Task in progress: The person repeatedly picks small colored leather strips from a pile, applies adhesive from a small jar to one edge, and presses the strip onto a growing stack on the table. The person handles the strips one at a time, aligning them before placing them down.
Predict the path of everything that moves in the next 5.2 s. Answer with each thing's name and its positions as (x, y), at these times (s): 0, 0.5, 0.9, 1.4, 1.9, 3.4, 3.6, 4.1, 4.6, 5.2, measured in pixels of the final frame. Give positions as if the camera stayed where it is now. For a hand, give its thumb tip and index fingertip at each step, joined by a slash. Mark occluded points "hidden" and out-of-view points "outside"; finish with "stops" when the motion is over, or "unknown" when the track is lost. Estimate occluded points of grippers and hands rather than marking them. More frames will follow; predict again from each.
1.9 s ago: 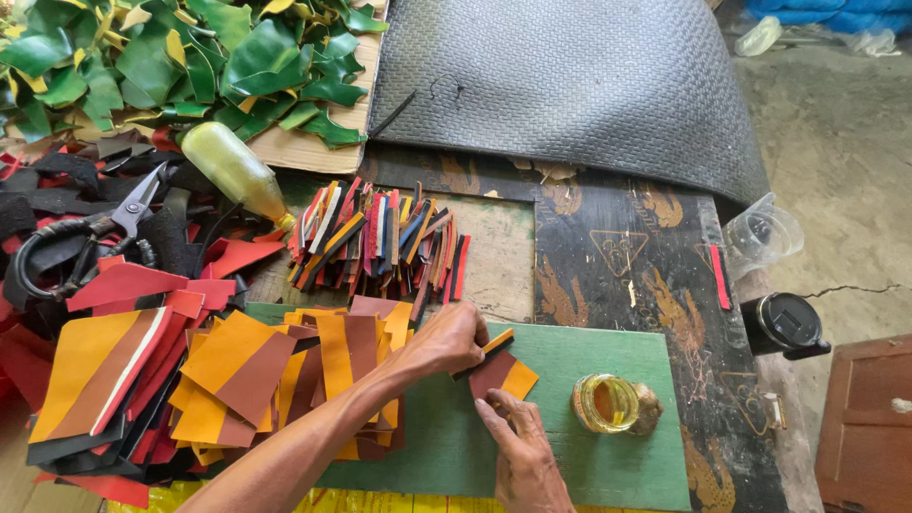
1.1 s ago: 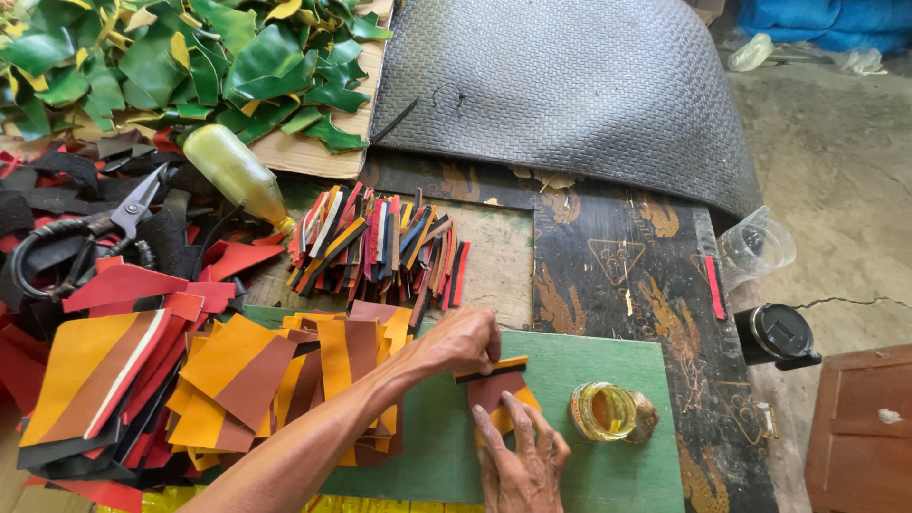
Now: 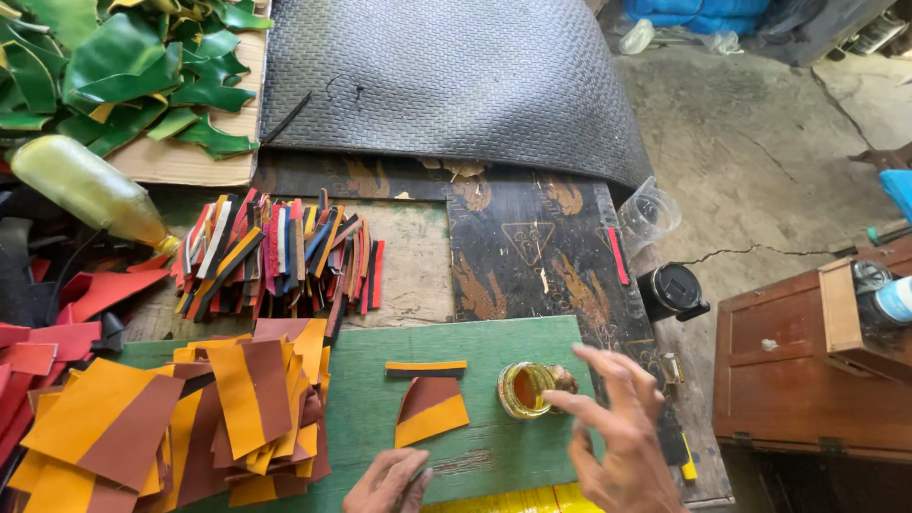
wide yellow and brown leather piece: (430, 410) (430, 410) (433, 408) (437, 419) (430, 439) (448, 445) (442, 440) (438, 434) (446, 410) (601, 264)
left hand: (428, 462)/(425, 448) (418, 462)/(410, 457) (431, 429)/(394, 376) (422, 426)/(420, 408) (401, 439)/(398, 444) (454, 459)/(457, 425) (449, 451)/(451, 415) (445, 447)/(446, 410) (456, 425)/(451, 389) (587, 262)/(592, 243)
right hand: (585, 430)/(554, 394) (576, 416)/(535, 393) (576, 421)/(545, 407) (572, 419)/(538, 403) (563, 438)/(578, 394) (500, 456)/(498, 409) (494, 473)/(492, 425) (490, 477)/(487, 434) (494, 466)/(498, 427) (687, 332)/(707, 308)

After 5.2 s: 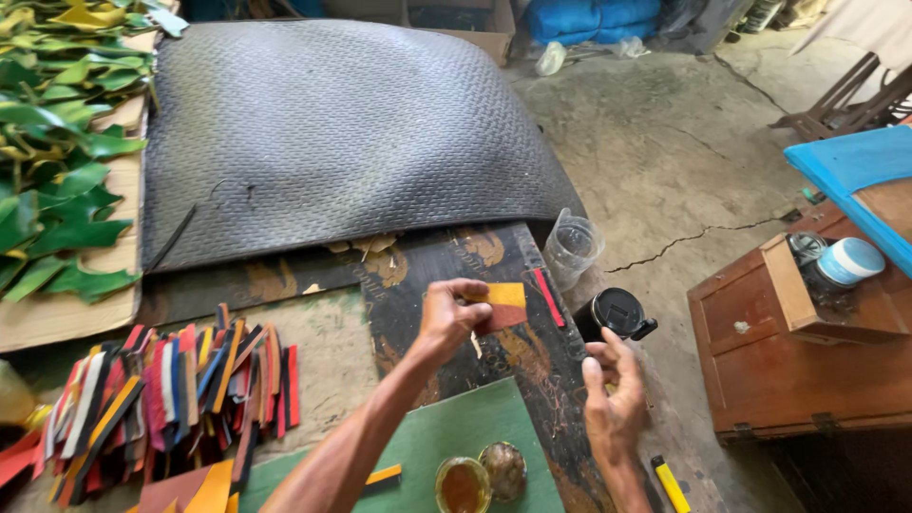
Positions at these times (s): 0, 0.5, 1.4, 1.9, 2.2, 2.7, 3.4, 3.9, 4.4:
yellow and black leather strip: (379, 477) (379, 477) (379, 477) (379, 477) (379, 477) (379, 477) (359, 454) (349, 449) (343, 447)
wide yellow and brown leather piece: (497, 306) (524, 303) (476, 317) stops
long yellow and brown leather piece: hidden hidden outside outside outside outside outside outside (343, 508)
left hand: (488, 306)/(491, 285) (522, 309)/(512, 293) outside/(123, 496) outside/(118, 494) outside (330, 484)/(325, 464) (339, 467)/(340, 459) (330, 445)/(340, 436) (324, 456)/(328, 445)
right hand: (591, 357)/(606, 327) (562, 330)/(568, 282) (565, 345)/(573, 326) (508, 451)/(515, 416) (463, 493)/(451, 459) outside outside outside/(326, 505) outside/(401, 490)

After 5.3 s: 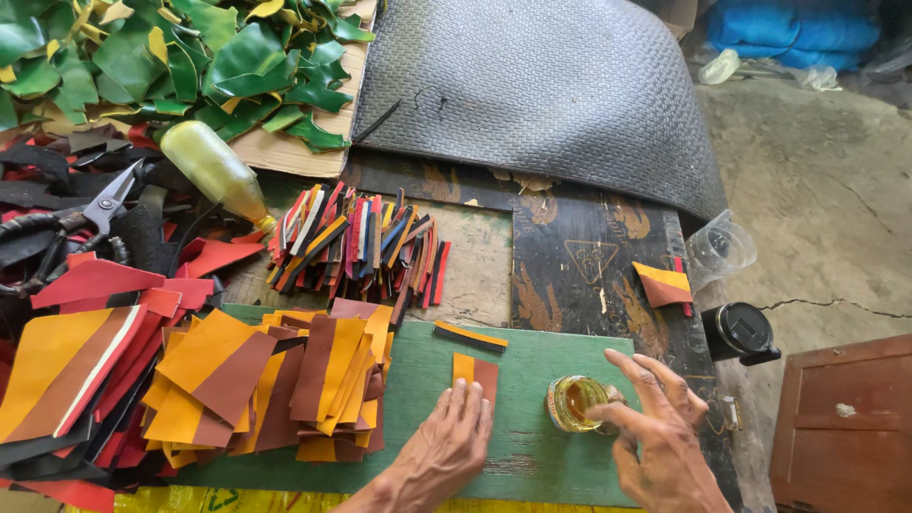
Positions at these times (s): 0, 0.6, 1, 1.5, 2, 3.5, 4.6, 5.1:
long yellow and brown leather piece: (475, 388) (474, 392) (474, 386) (474, 462) (474, 463) (470, 440) (645, 278) (677, 296)
left hand: (467, 433)/(480, 395) (463, 419)/(475, 394) (465, 407)/(474, 386) (466, 458)/(473, 423) (468, 456)/(471, 423) (463, 439)/(461, 406) (642, 275)/(632, 262) (675, 293)/(660, 287)
right hand: (625, 441)/(595, 424) (623, 433)/(590, 420) (648, 438)/(618, 424) (536, 471)/(538, 431) (535, 474)/(530, 434) (524, 493)/(525, 464) (765, 378)/(802, 350) (735, 345)/(765, 303)

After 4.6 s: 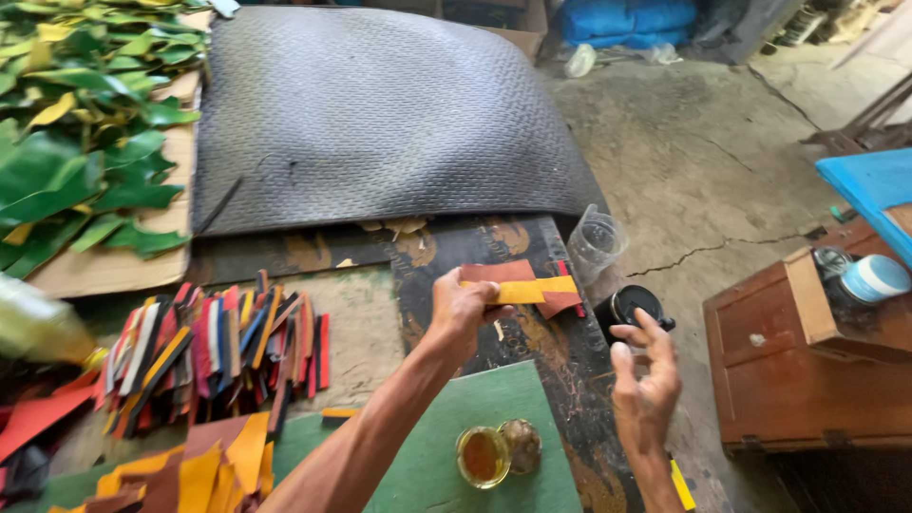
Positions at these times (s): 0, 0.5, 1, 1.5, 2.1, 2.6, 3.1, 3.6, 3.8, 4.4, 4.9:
long yellow and brown leather piece: (502, 284) (545, 286) (545, 287) (535, 290) (526, 288) stops
red and black leather strip: (322, 351) (322, 351) (322, 351) (322, 351) (315, 347) (360, 365) (375, 465) (410, 458) (409, 486) (417, 507) outside
left hand: (496, 283)/(487, 272) (541, 285)/(529, 282) (526, 278)/(505, 282) (299, 314)/(295, 320) (305, 322)/(311, 317) (357, 339)/(345, 315) (352, 466)/(363, 429) (394, 493)/(392, 473) (401, 509)/(396, 469) outside/(411, 485) outside/(418, 480)
right hand: (617, 347)/(639, 310) (596, 319)/(608, 273) (571, 306)/(587, 265) (548, 301)/(554, 260) (573, 292)/(582, 261) (516, 465)/(464, 437) (528, 475)/(492, 462) (524, 466)/(486, 459) (520, 463)/(488, 459) (524, 466)/(496, 468) outside/(461, 458)

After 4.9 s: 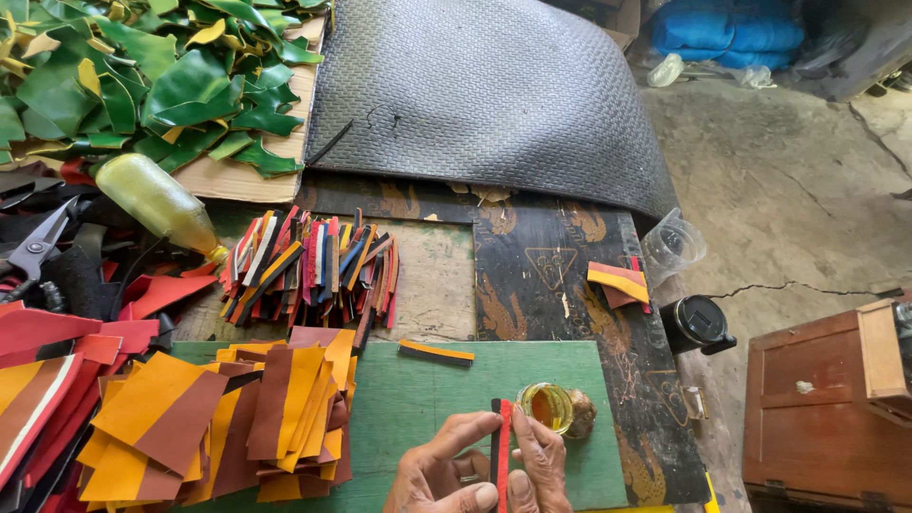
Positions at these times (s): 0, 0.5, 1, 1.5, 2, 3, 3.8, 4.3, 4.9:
red and black leather strip: (500, 453) (492, 447) (486, 435) (482, 430) (480, 429) (506, 410) (660, 289) stops
left hand: (487, 488)/(496, 421) (483, 474)/(487, 410) (485, 462)/(480, 392) (483, 462)/(474, 387) (479, 459)/(471, 383) (510, 441)/(493, 360) (649, 290)/(650, 270) (649, 298)/(643, 271) (634, 301)/(658, 267)
right hand: (522, 478)/(526, 417) (511, 487)/(505, 440) (498, 498)/(498, 452) (495, 494)/(496, 455) (509, 498)/(511, 467) (512, 461)/(525, 448) (705, 358)/(733, 329) (672, 335)/(697, 283) (769, 411)/(810, 396)

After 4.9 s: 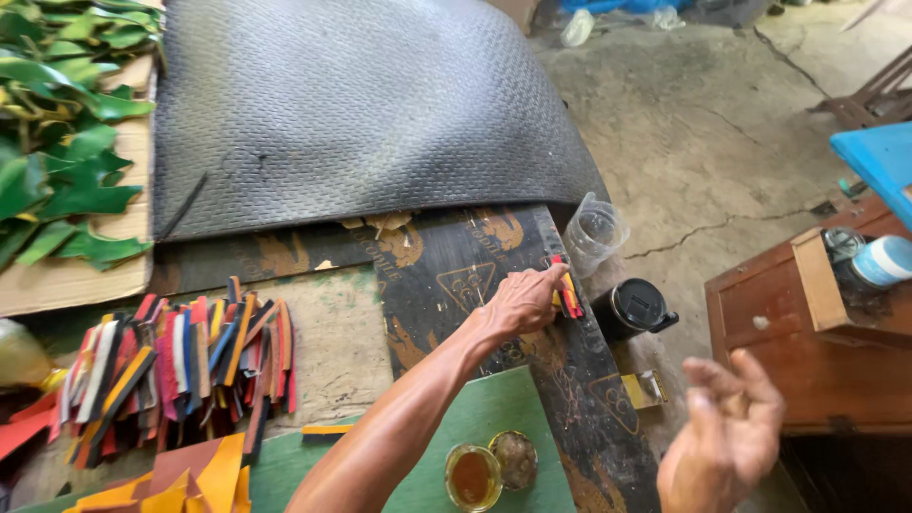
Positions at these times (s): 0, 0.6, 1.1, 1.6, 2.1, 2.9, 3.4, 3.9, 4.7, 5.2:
red and black leather strip: (567, 286) (527, 306) stops
tapered brown and yellow leather piece: outside outside outside (128, 505) (370, 507) (372, 505) outside outside outside outside
left hand: (553, 305)/(569, 264) (169, 432)/(171, 432) outside/(117, 486) outside/(85, 473) (171, 370)/(166, 357) (364, 505)/(332, 482) outside outside outside outside
right hand: (694, 403)/(729, 379) (515, 493)/(480, 481) (499, 471)/(487, 476) (506, 474)/(482, 472) (502, 475)/(482, 473) (507, 479)/(481, 481) (516, 477)/(489, 492) outside/(432, 488) outside/(418, 508) outside

